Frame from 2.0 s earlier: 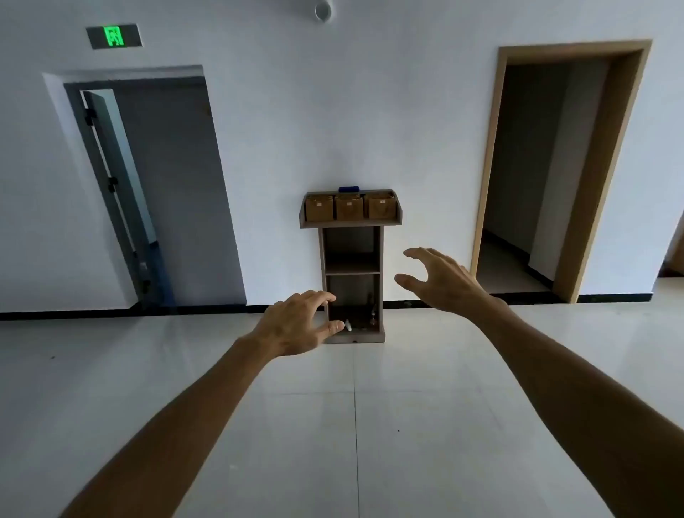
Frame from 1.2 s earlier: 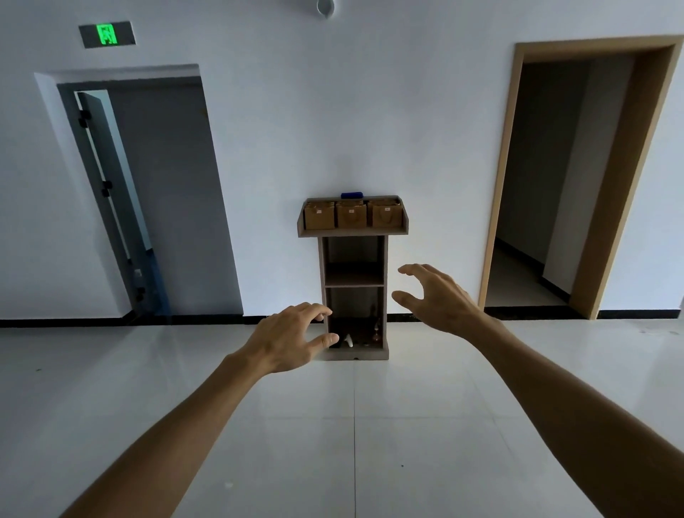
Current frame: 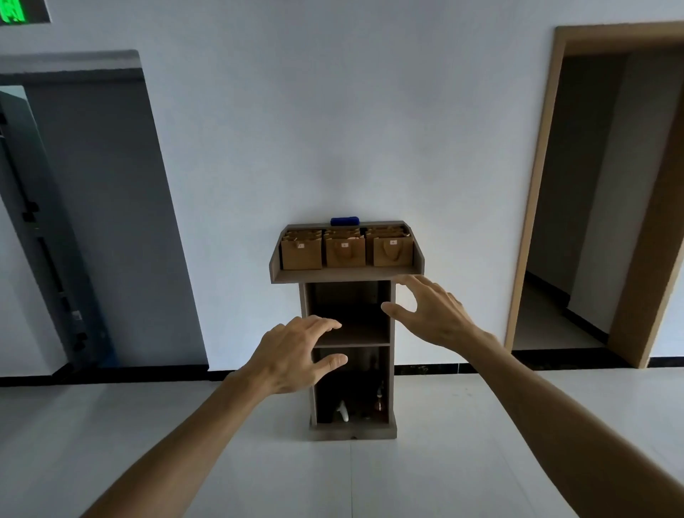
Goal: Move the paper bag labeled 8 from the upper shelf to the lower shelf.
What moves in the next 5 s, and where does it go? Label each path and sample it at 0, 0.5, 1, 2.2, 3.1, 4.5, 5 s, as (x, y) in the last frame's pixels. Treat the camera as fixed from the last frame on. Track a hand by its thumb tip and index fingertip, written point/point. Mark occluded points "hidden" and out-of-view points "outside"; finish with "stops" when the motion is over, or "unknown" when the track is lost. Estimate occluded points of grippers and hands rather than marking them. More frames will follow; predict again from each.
left hand: (345, 355)/(340, 321) (332, 297)/(328, 281) (317, 261)/(317, 251) (299, 238)/(299, 234) (291, 233)/(292, 234) (295, 232)/(294, 239) (298, 231)/(299, 231)
right hand: (384, 302)/(394, 276) (354, 267)/(361, 251) (337, 242)/(342, 232) (317, 236)/(316, 234) (310, 241)/(313, 238) (314, 230)/(314, 230) (314, 231)/(313, 233)

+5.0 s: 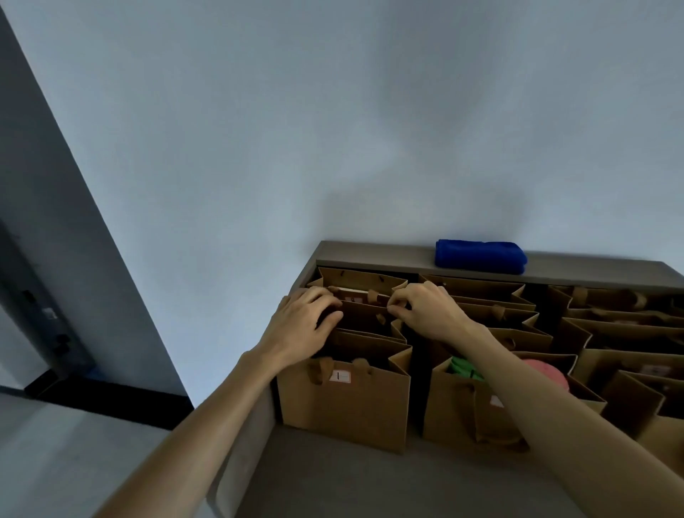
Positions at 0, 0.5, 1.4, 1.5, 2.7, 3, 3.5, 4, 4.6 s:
brown paper bag labeled 8: (358, 288) (358, 288) (347, 294) (347, 291) (365, 260) (371, 234) (365, 244) (371, 255) (404, 336)
left hand: (339, 311)/(341, 301) (338, 310)/(337, 311) (341, 311)/(342, 308) (341, 311)/(342, 307) (325, 277)/(321, 276) (311, 234)/(290, 233) (309, 242)/(308, 245) (295, 264)/(309, 258) (296, 329)/(332, 319)
right hand: (388, 306)/(387, 307) (395, 292)/(399, 279) (375, 295)/(370, 290) (375, 291)/(371, 288) (397, 232)/(393, 223) (409, 206)/(407, 195) (404, 214)/(413, 176) (426, 241)/(426, 218) (474, 341)/(479, 307)

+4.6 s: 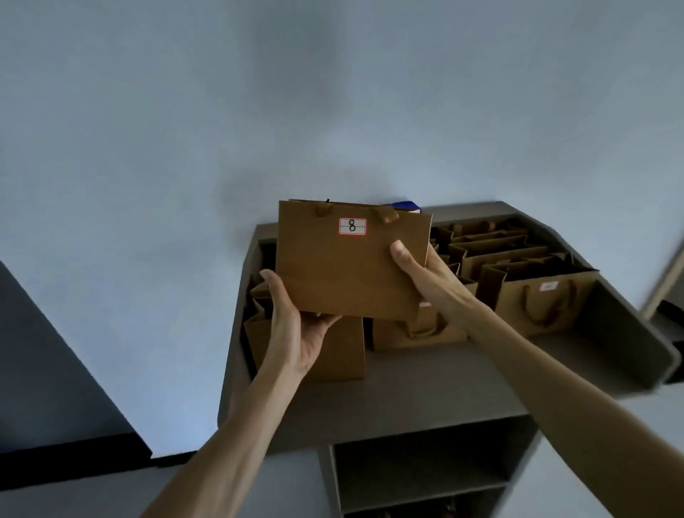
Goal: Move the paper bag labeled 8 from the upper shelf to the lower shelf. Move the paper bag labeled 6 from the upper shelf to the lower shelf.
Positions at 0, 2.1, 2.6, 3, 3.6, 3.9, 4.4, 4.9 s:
brown paper bag labeled 8: (352, 260) (480, 488) (460, 476) (466, 473) (477, 430) (493, 453) stops
left hand: (274, 269)/(296, 264) (429, 458)/(442, 461) (409, 438)/(405, 433) (424, 444)/(430, 451) (456, 439)/(458, 423) (446, 439)/(448, 434) (479, 475)/(483, 481) (504, 396)/(508, 398)
right hand: (395, 244)/(395, 232) (503, 508)/(516, 486) (473, 501)/(502, 475) outside/(494, 512) (502, 499)/(492, 463) (500, 486)/(496, 474) (533, 471)/(531, 468) (558, 337)/(560, 332)

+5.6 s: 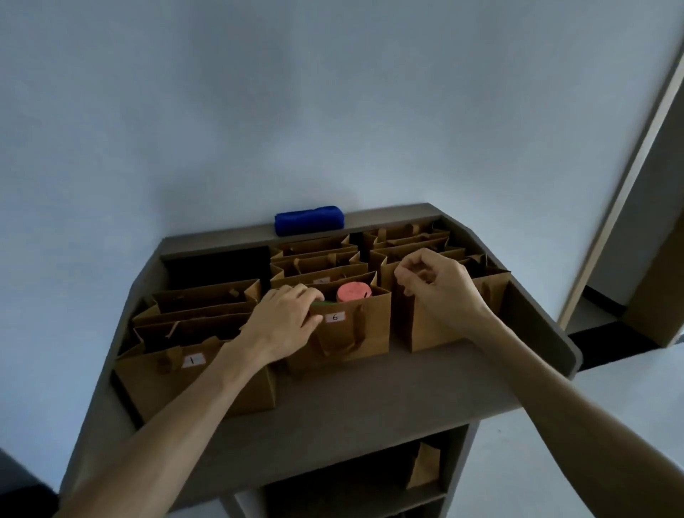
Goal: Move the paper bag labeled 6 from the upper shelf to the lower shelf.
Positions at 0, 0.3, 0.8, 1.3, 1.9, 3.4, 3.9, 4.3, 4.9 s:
brown paper bag labeled 6: (342, 329) (342, 329) (348, 344) (339, 328) (334, 295) (326, 288) (393, 348) (486, 452) outside
left hand: (325, 314)/(326, 293) (317, 310)/(322, 300) (329, 352)/(332, 343) (319, 306)/(321, 294) (291, 258)/(281, 239) (265, 279)/(265, 275) (321, 331)/(321, 307) (422, 440)/(412, 413) outside
right hand: (399, 271)/(398, 268) (375, 256)/(373, 257) (352, 283)/(349, 281) (342, 293)/(336, 280) (355, 277)/(344, 246) (361, 265)/(373, 230) (437, 345)/(464, 290) (546, 466)/(547, 386) outside

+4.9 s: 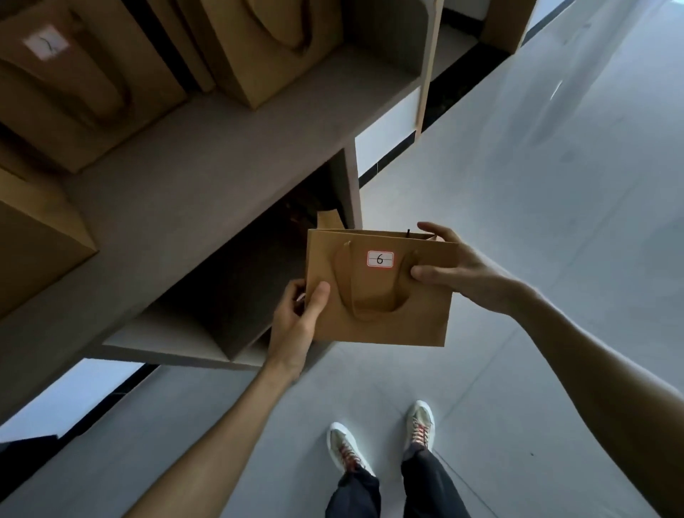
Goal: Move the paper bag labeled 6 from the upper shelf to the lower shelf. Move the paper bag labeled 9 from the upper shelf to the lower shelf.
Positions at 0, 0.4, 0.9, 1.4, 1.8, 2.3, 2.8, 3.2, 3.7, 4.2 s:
brown paper bag labeled 6: (378, 288) (327, 297) (284, 276) (271, 276) (278, 252) (280, 249) (284, 254) (284, 254) (284, 254) hidden
left hand: (328, 286)/(325, 281) (286, 288)/(283, 283) (253, 267)/(250, 263) (242, 274)/(238, 272) (257, 261)/(255, 254) (263, 252)/(259, 242) (281, 268)/(287, 274) (289, 265)/(296, 270) (171, 123)/(190, 121) outside
right hand: (417, 272)/(416, 228) (360, 285)/(356, 259) (305, 274)/(302, 248) (300, 288)/(281, 262) (312, 248)/(287, 230) (306, 253)/(289, 222) (300, 256)/(295, 241) (298, 200)/(295, 185) outside outside

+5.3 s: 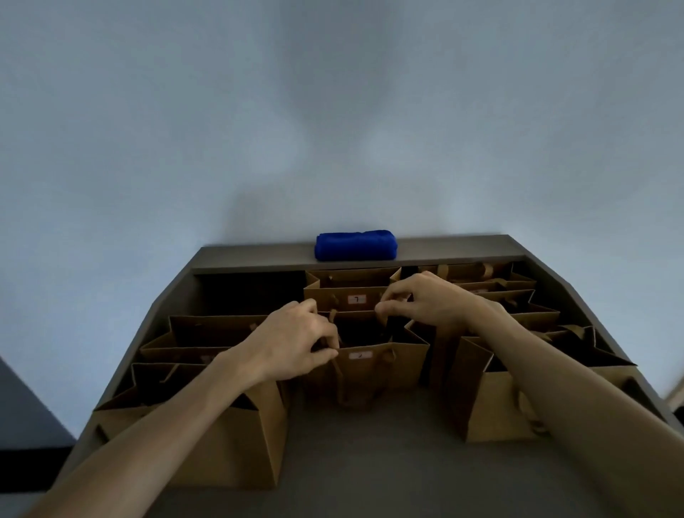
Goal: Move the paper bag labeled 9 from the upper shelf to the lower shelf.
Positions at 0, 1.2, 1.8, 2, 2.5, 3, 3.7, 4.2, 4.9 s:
left hand: (340, 347)/(340, 345) (322, 314)/(326, 313) (341, 289)/(343, 283) (419, 312)/(425, 304) (501, 359)/(502, 354) (494, 417)/(494, 411) (467, 332)/(472, 325) (465, 354)/(477, 347) (456, 293)/(461, 282)
right hand: (380, 307)/(379, 310) (401, 312)/(388, 309) (445, 287)/(434, 281) (506, 302)/(499, 303) (545, 333)/(534, 337) (557, 375)/(543, 369) (548, 324)/(537, 332) (540, 303)/(535, 307) (522, 310)/(519, 308)

